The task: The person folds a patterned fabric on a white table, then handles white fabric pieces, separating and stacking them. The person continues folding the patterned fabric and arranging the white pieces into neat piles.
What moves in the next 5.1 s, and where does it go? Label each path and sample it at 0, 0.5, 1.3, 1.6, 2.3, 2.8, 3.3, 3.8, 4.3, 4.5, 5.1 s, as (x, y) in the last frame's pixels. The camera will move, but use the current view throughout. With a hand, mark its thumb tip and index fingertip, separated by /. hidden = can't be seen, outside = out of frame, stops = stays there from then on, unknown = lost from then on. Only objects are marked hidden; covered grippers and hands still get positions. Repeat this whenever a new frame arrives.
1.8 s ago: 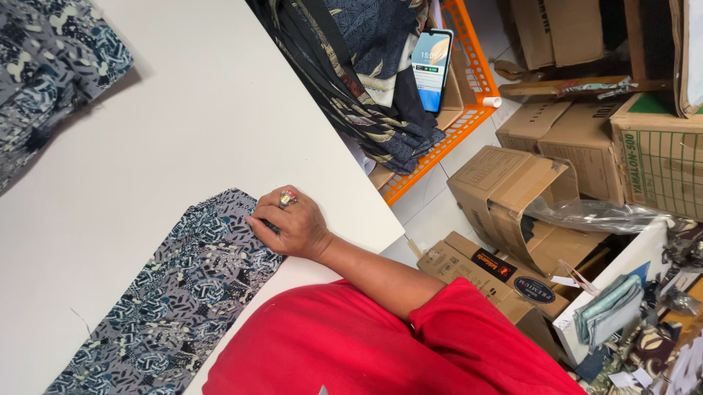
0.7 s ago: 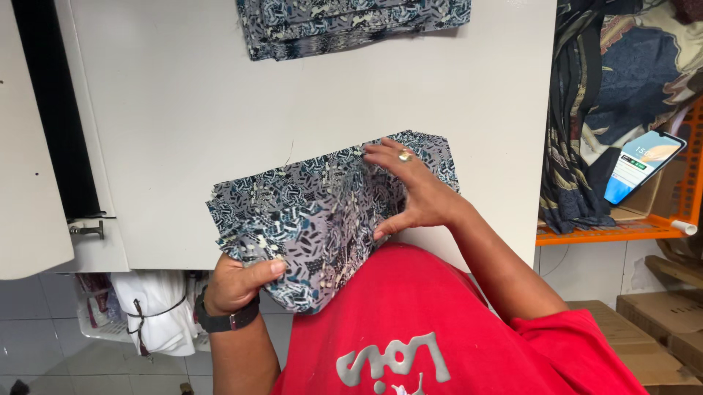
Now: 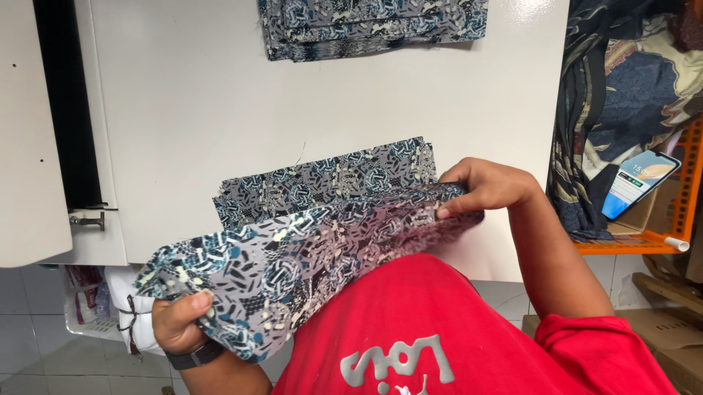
bundle of patterned fabric strips: (313, 258) (322, 272) (324, 277) (289, 279) (288, 284) (287, 292) (324, 261) (334, 254) (361, 221) stops
left hand: (202, 295)/(208, 252) (179, 309)/(192, 271) (158, 311)/(161, 314) (166, 307)/(180, 301) (174, 309)/(179, 296) (155, 324)/(149, 309) (202, 275)/(205, 292) (228, 264)/(223, 277) (281, 252)/(270, 266) (285, 260)/(273, 266) (318, 274)/(302, 262)
right hand: (443, 215)/(441, 208) (478, 232)/(441, 194) (464, 250)/(481, 244) (448, 276)/(455, 270) (433, 279)/(440, 272) (440, 287)/(450, 273) (446, 255)/(449, 247) (462, 240)/(445, 239) (468, 230)/(460, 225) (460, 244)/(451, 231) (458, 228)/(457, 225)

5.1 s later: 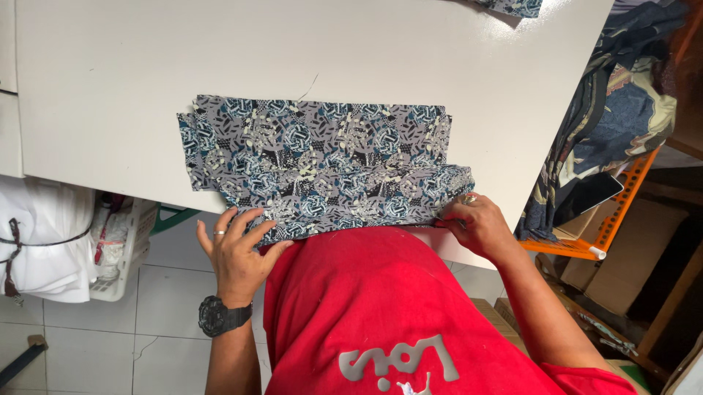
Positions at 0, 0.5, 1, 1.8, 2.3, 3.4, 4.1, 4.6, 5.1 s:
bundle of patterned fabric strips: (349, 199) (351, 194) (360, 196) (369, 193) (354, 189) (341, 191) (346, 199) (346, 199) (353, 206)
single patterned fabric piece: hidden hidden hidden hidden hidden hidden (341, 210) (340, 209) (332, 156)
left hand: (290, 245)/(274, 228) (285, 233)/(286, 224) (313, 235)/(301, 218) (285, 194)/(279, 183) (248, 186)/(240, 177) (232, 184)/(227, 176) (232, 215)/(232, 210) (226, 215)/(226, 208) (214, 147)/(213, 145)
right hand: (444, 222)/(445, 219) (448, 219)/(447, 212) (452, 199)/(452, 195) (444, 147)/(443, 153) (442, 148)/(443, 155) (446, 151)/(446, 157) (452, 216)/(445, 215) (458, 206)/(450, 205) (452, 129)/(449, 130)

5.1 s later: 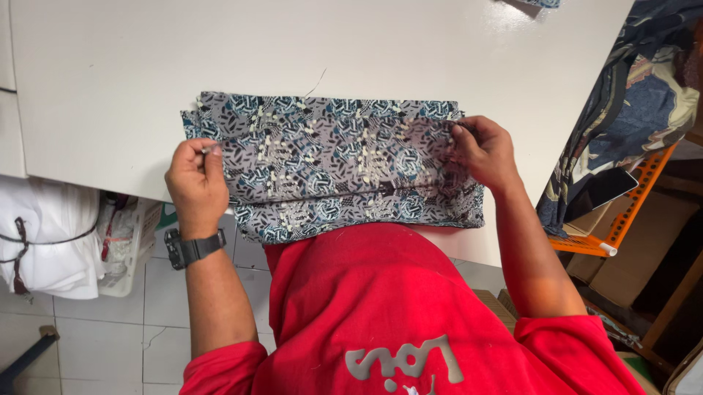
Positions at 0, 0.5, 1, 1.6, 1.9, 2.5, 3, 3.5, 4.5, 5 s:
single patterned fabric piece: (335, 157) (330, 149) (334, 148) (331, 145) (329, 146) (330, 147) (329, 146) (325, 143) (324, 136) (324, 136)
left hand: (216, 149)/(214, 147) (210, 138)/(193, 130) (257, 184)/(238, 175) (237, 157)/(227, 153) (230, 147)/(223, 144) (227, 149)/(217, 143) (224, 157)/(217, 145) (221, 156)/(214, 152) (280, 228)/(257, 189) (258, 232)/(274, 218)
right hand: (456, 129)/(453, 130) (454, 120)/(460, 114) (427, 147)/(433, 132) (432, 141)/(435, 129) (432, 137)/(435, 127) (435, 134)/(439, 131) (437, 131)/(442, 125) (441, 131)/(447, 128) (438, 163)/(446, 146) (449, 220)/(444, 211)

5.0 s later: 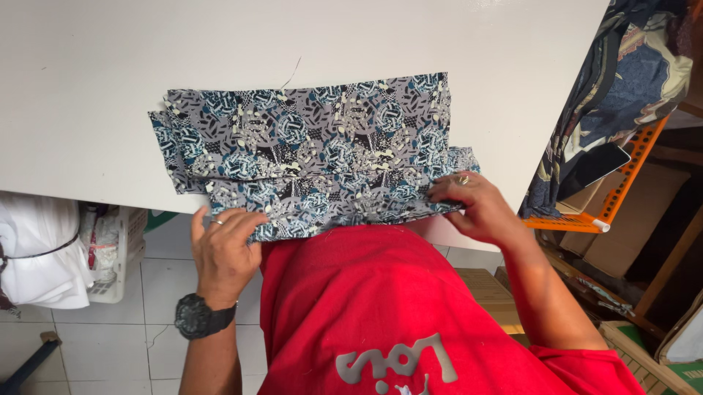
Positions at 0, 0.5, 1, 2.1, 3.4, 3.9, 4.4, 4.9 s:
bundle of patterned fabric strips: (343, 203) (346, 177) (330, 179) (328, 196) (303, 136) hidden hidden hidden
stack of long patterned fabric strips: hidden (310, 115) (310, 115) (310, 115) (303, 144) (314, 134) (326, 135) (328, 133)
left hand: (248, 233)/(262, 218) (249, 175)/(238, 170) (229, 192)/(223, 186) (212, 232)/(214, 220) (205, 157)/(165, 151) (229, 146)/(215, 139) (210, 154)/(204, 154) (257, 149)/(216, 136)
right hand: (442, 210)/(436, 200) (427, 155)/(429, 147) (432, 157)/(431, 147) (460, 175)/(456, 157) (400, 125)/(421, 79) (414, 131)/(411, 115) (433, 146)/(432, 135) (423, 151)/(436, 138)

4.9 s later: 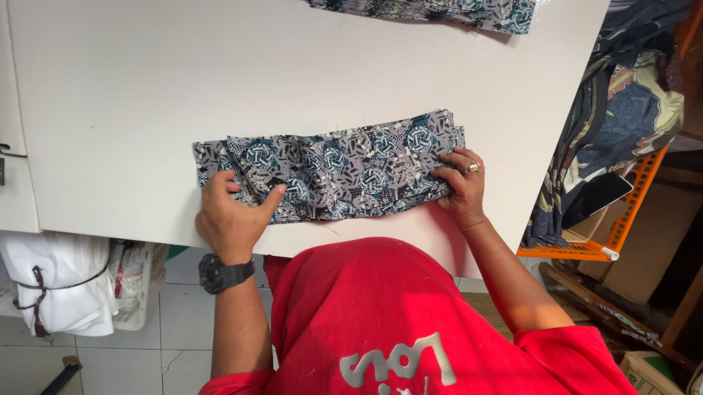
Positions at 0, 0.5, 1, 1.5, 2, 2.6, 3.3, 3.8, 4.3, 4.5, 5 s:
stack of long patterned fabric strips: (333, 173) (329, 178) (330, 180) (333, 189) (331, 195) (328, 190) (333, 194) stops
left hand: (267, 190)/(230, 180) (228, 214)/(216, 205) (237, 212)/(220, 202) (232, 247)/(220, 228) (231, 265)/(196, 240) (250, 259)/(203, 221) (256, 282)/(212, 231) (254, 283)/(214, 233) (253, 277)/(212, 226) (255, 279)/(212, 226) (258, 285)/(219, 233)

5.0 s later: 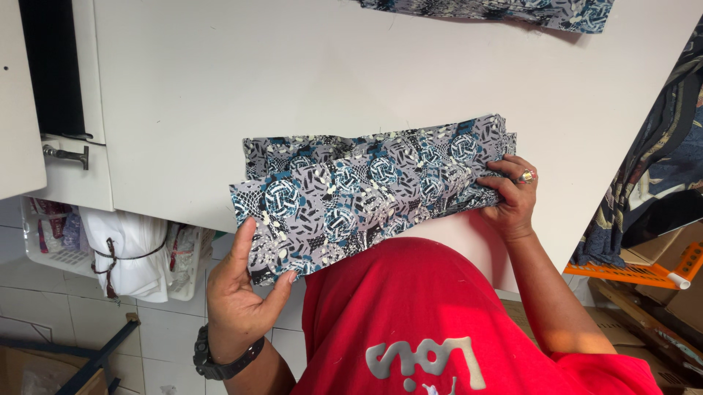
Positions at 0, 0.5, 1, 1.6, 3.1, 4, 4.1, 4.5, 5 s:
stack of long patterned fabric strips: (371, 190) (378, 179) (376, 171) (396, 170) (389, 178) (398, 186) (399, 187) stops
thick stack of patterned fabric panels: (494, 10) (494, 10) (494, 10) (494, 10) outside (473, 226) (470, 236) (449, 208) (453, 211)
left hand: (291, 272)/(257, 219) (322, 311)/(308, 324) (273, 215)/(259, 191) (313, 173)/(293, 170) (299, 154)/(264, 140) (323, 178)/(326, 150) (321, 191)/(324, 167) (320, 186)/(321, 175) (340, 194)/(328, 183)
right hand: (466, 193)/(480, 181) (464, 192)/(479, 180) (467, 192)/(481, 179) (502, 211)/(503, 194) outside (527, 210)/(536, 163) (525, 219)/(536, 178) (502, 205)/(516, 188) (512, 206)/(544, 180)

